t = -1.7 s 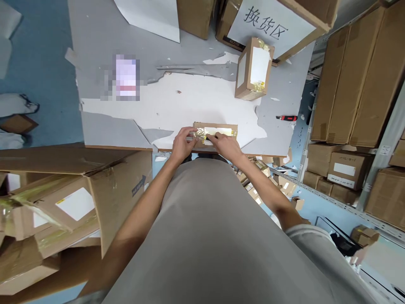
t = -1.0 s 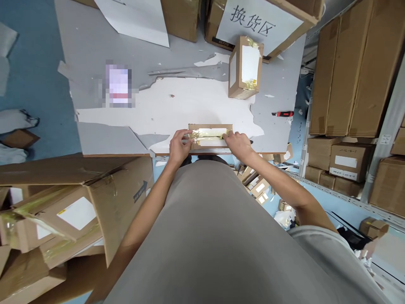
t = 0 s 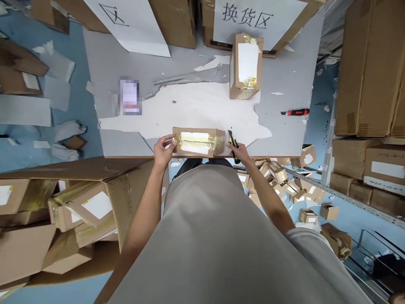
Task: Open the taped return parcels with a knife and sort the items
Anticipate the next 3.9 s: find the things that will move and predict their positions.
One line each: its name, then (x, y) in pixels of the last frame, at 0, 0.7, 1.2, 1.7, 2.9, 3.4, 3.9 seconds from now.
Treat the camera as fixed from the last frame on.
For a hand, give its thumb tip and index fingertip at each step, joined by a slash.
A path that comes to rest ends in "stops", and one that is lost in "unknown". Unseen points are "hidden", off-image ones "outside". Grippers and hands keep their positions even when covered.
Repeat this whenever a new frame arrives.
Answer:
small taped cardboard parcel with flaps: (199, 142) (217, 134) (217, 135) (219, 135) (219, 141) stops
yellow and black utility knife: (234, 146) (235, 130) (202, 145) (189, 143) hidden (210, 151) hidden
left hand: (176, 142)/(173, 136) (194, 124)/(196, 122) (206, 127)/(204, 125) (207, 127)/(205, 126) (204, 133)/(205, 132) (205, 132)/(205, 132) (207, 128)/(204, 129)
right hand: (224, 142)/(229, 147) (231, 132)/(235, 137) (211, 148)/(213, 135) (205, 147)/(209, 137) unknown

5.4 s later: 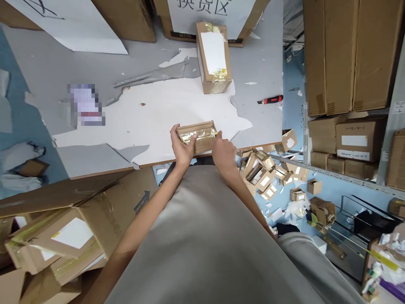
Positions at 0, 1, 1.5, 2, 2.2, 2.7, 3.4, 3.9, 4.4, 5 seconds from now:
small taped cardboard parcel with flaps: (197, 138) (199, 137) (198, 137) (197, 140) (210, 134) (185, 124) (183, 129) (181, 126) stops
yellow and black utility knife: (216, 135) (220, 137) (240, 130) (231, 129) stops
left hand: (197, 134)/(179, 124) (195, 133)/(182, 123) (194, 133)/(178, 120) (161, 128)/(173, 133) (181, 128)/(189, 134) (157, 126)/(160, 128) (174, 141)/(163, 125) (167, 135)/(154, 112) (164, 132)/(172, 116) (176, 148)/(167, 105)
right hand: (221, 145)/(221, 132) (224, 148)/(225, 140) (236, 134)/(242, 130) (198, 146)/(212, 123) (214, 135)/(227, 119) (212, 124)/(217, 116) (192, 135)/(200, 119) (197, 129)/(199, 108) (195, 130)/(191, 113) (208, 126)/(210, 115)

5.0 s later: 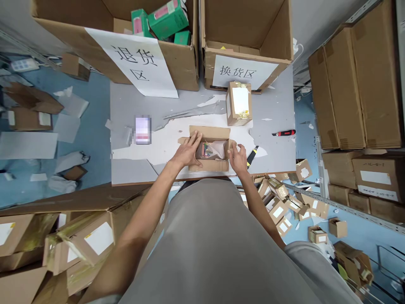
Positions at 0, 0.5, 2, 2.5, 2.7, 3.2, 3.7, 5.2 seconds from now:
small taped cardboard parcel with flaps: (209, 149) (211, 148) (210, 150) (210, 151) (210, 151) (210, 151) (207, 163) (207, 163)
white foam wrapping sheet: (216, 149) (213, 148) (257, 137) (249, 142) stops
pink illustrated product pack: (206, 150) (206, 150) (206, 150) (213, 151) (212, 150) (211, 150) (220, 146) (209, 149)
left hand: (202, 167)/(202, 133) (200, 165)/(201, 134) (221, 153)/(220, 148) (209, 154)/(205, 152) (209, 153)/(206, 152) (207, 150)/(206, 152) (212, 163)/(215, 161) (200, 153)/(198, 146)
right hand: (230, 151)/(232, 143) (217, 154)/(218, 145) (259, 148)/(256, 142) (224, 151)/(229, 148) (227, 152)/(226, 151) (228, 152)/(227, 150) (226, 147)/(222, 146) (218, 153)/(215, 145)

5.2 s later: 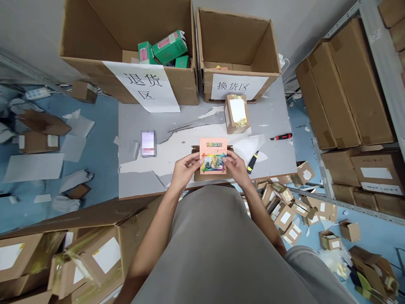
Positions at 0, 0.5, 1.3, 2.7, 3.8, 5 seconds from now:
white foam wrapping sheet: (249, 148) (249, 148) (249, 148) (249, 148) (249, 148) (229, 159)
pink illustrated product pack: (213, 155) (213, 158) (212, 153) (198, 156) (226, 66) (226, 66)
left hand: (205, 159)/(203, 154) (198, 159)/(198, 158) (200, 152)/(201, 153) (202, 147)/(201, 141) (217, 117)/(212, 112) (224, 167)/(225, 161)
right hand: (222, 157)/(218, 152) (223, 155)/(220, 155) (223, 154)/(218, 155) (207, 167)/(201, 168) (242, 123)/(243, 120) (229, 164)/(227, 163)

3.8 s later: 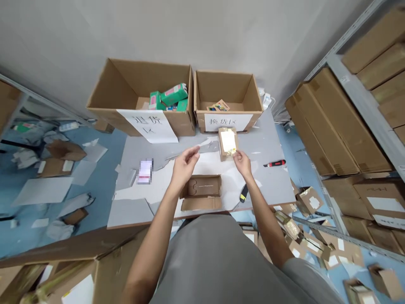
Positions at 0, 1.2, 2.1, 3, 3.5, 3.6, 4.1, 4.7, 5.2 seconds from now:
small taped cardboard parcel with flaps: (202, 192) (202, 192) (202, 193) (238, 207) (311, 250) (320, 251) (324, 250) hidden hidden
white foam wrapping sheet: (237, 177) (209, 193) (196, 190) (231, 198) (298, 234) (308, 238) (318, 242) hidden hidden
left hand: (200, 154)/(198, 148) (204, 201)/(207, 194) (174, 192)/(174, 185) (215, 207)/(219, 193) (277, 240)/(285, 225) (287, 246)/(292, 231) (308, 251)/(312, 244) (257, 225)/(256, 220) (200, 229)/(203, 224)
right hand: (231, 154)/(233, 151) (206, 200)/(207, 197) (216, 187)/(217, 180) (247, 231)/(253, 216) (313, 268)/(312, 259) unknown

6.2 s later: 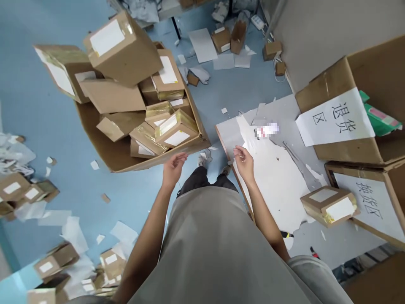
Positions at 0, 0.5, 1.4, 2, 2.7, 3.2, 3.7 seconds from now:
taped cardboard parcel with two white labels: (176, 130) (172, 129) (222, 143) (264, 171) (261, 174) stops
small yellow-taped cardboard parcel: (159, 114) (159, 114) (159, 114) (159, 114) (159, 114) (158, 116) (149, 105)
left hand: (186, 157)/(185, 154) (162, 141)/(160, 139) (196, 149)/(196, 146) (255, 182)/(250, 181) (163, 139)/(166, 139) (143, 130)/(143, 124) (149, 122)/(149, 117)
right hand: (234, 152)/(234, 147) (183, 130)/(186, 125) (237, 142)/(248, 136) (277, 170)/(280, 161) (194, 135)/(193, 129) (164, 119)/(174, 115) (161, 108)/(175, 103)

